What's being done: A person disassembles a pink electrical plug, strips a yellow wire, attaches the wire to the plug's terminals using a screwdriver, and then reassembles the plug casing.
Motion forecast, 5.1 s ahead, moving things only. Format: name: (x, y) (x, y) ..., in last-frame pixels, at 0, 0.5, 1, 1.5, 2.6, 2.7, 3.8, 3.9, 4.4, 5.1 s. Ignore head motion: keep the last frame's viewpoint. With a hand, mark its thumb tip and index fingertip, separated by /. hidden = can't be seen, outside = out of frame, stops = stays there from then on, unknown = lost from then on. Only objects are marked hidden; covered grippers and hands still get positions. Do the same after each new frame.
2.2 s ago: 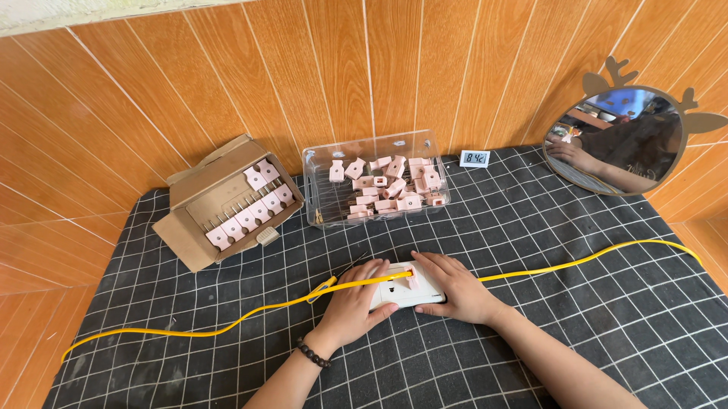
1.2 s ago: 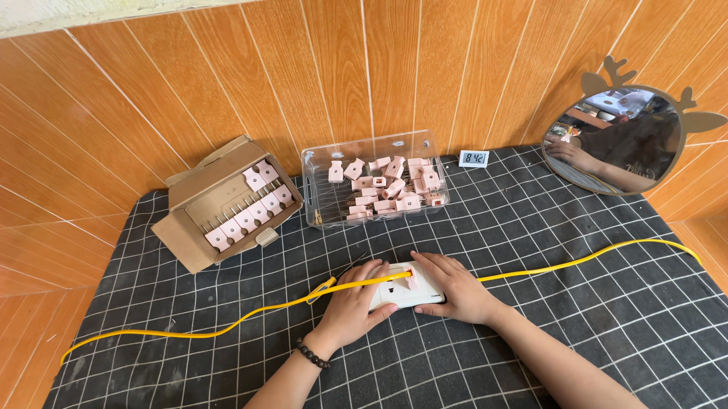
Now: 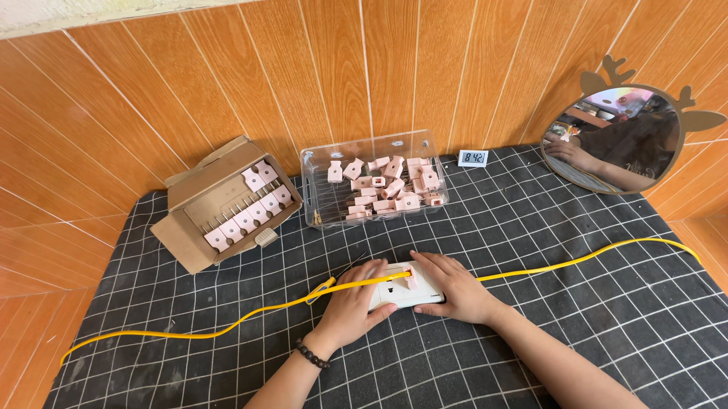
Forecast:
white power socket with yellow cord: (405, 286) (405, 286) (405, 286) (405, 286) (442, 243) (468, 223) (497, 215) stops
yellow-handled screwdriver: (328, 284) (328, 284) (328, 284) (328, 284) (328, 284) (328, 284) (328, 284) (328, 284) (328, 284) (339, 268)
yellow wire with plug prongs: (233, 325) (233, 325) (233, 325) (233, 325) (220, 349) (222, 347) (216, 314) (216, 315) (228, 317) (247, 316)
pink plug casing half: (411, 277) (411, 277) (411, 277) (411, 277) (399, 328) (400, 322) (387, 272) (388, 274) (396, 270) (415, 252)
pink plug casing half: (413, 277) (413, 277) (413, 277) (413, 277) (396, 325) (397, 320) (385, 268) (387, 270) (396, 268) (417, 253)
left hand: (395, 306)/(385, 264) (395, 307)/(377, 257) (395, 306)/(377, 256) (395, 306)/(380, 257) (398, 343)/(402, 310) (398, 337)/(401, 303) (360, 281)/(377, 270) (355, 281)/(380, 271) (363, 287)/(369, 279) (335, 276)/(339, 261)
right hand: (414, 313)/(412, 253) (415, 313)/(413, 253) (415, 313)/(413, 253) (415, 313)/(413, 254) (446, 279)/(481, 235) (463, 258)/(512, 218) (409, 267)/(391, 282) (402, 263)/(385, 279) (405, 264)/(393, 265) (426, 242)/(404, 235)

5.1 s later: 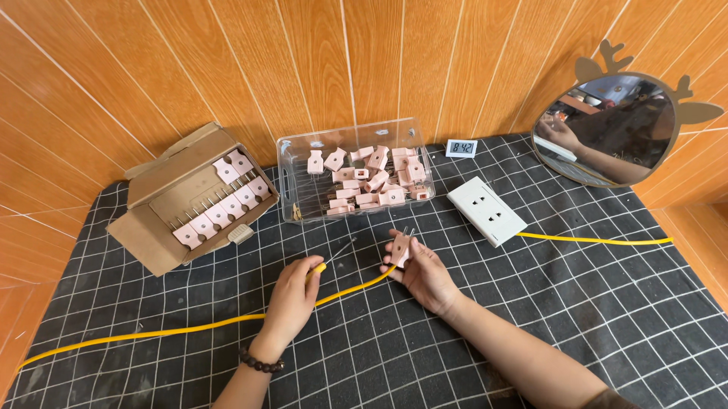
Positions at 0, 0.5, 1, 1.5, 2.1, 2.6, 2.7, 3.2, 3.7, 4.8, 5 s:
yellow-handled screwdriver: (321, 267) (348, 283) (350, 282) (349, 280) (346, 285) (342, 282) (342, 278) (345, 280) (343, 283) (342, 280) (341, 275)
left hand: (316, 276)/(321, 260) (346, 292)/(348, 275) (348, 292)/(351, 278) (347, 290)/(350, 275) (344, 287)/(350, 275) (340, 283)/(343, 267) (341, 283)/(344, 262) (337, 278)/(346, 275) (336, 279)/(343, 271) (332, 274)/(343, 274) (340, 280)/(344, 266)
right hand: (411, 240)/(389, 232) (411, 241)/(388, 240) (411, 241)/(387, 242) (407, 246)/(388, 243) (396, 257)/(388, 243) (395, 255)/(389, 242) (394, 255)/(389, 242) (392, 256)/(387, 244) stops

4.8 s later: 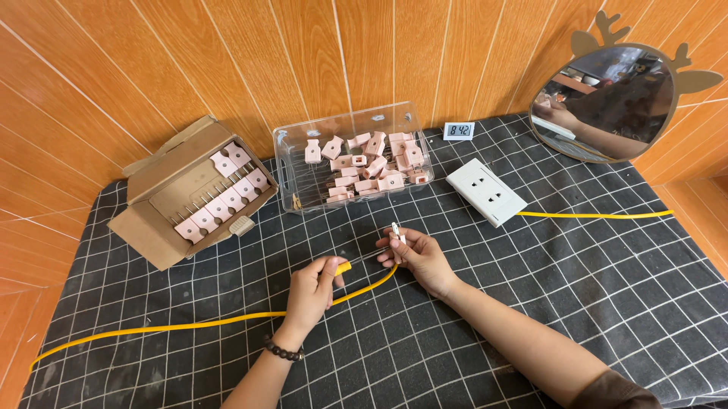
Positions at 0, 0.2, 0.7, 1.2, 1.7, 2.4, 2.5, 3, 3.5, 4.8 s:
yellow-handled screwdriver: (345, 267) (344, 262) (345, 263) (345, 263) (348, 267) (359, 302) (358, 301) (360, 302) (360, 301) (358, 307)
pink plug casing half: (395, 239) (397, 238) (398, 236) (398, 237) (406, 238) (399, 240) (399, 239) (401, 239) (401, 240) (409, 231)
pink plug casing half: (402, 239) (402, 238) (404, 237) (404, 237) (412, 240) (412, 249) (411, 248) (412, 249) (419, 247) (398, 248)
left hand: (334, 261)/(345, 261) (343, 267)/(346, 253) (343, 266)/(347, 254) (344, 266)/(349, 255) (343, 264)/(348, 266) (363, 295)/(360, 287) (363, 295)/(360, 283) (358, 302)/(358, 293) (363, 297)/(361, 286) (343, 291)/(365, 278)
right hand: (390, 241)/(383, 230) (390, 240)/(383, 230) (392, 238)/(385, 228) (392, 239)/(385, 229) (392, 238)/(388, 228) (404, 231)/(395, 226) (409, 227)/(394, 225) (407, 236)/(396, 224) (393, 247)/(391, 232) (416, 230)/(404, 218)

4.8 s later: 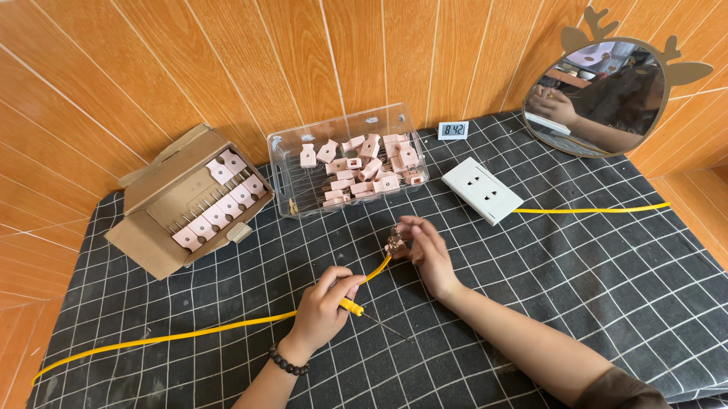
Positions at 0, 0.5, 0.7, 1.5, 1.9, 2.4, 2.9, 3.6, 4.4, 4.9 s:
yellow-handled screwdriver: (357, 310) (360, 310) (360, 310) (360, 310) (360, 310) (359, 305) (359, 303) (334, 279) (341, 273) (342, 272)
pink plug casing half: (405, 232) (439, 228) (423, 226) (431, 226) stops
pink plug casing half: (396, 249) hidden hidden hidden (449, 242) stops
left hand: (342, 294)/(363, 280) (343, 296)/(365, 283) (346, 297)/(365, 283) (342, 297)/(365, 283) (344, 298)/(365, 283) (341, 297)/(365, 280) (347, 296)/(365, 280) (353, 282)/(348, 255) (341, 275)/(344, 266) (339, 275)/(344, 267)
right hand: (412, 230)/(401, 219) (424, 221)/(422, 210) (424, 225)/(416, 218) (395, 260)/(383, 252) (405, 247)/(395, 239) (408, 237)/(390, 242) (394, 248)/(395, 239) (397, 245)/(395, 242) (397, 242)/(391, 239) (396, 240)/(391, 238)

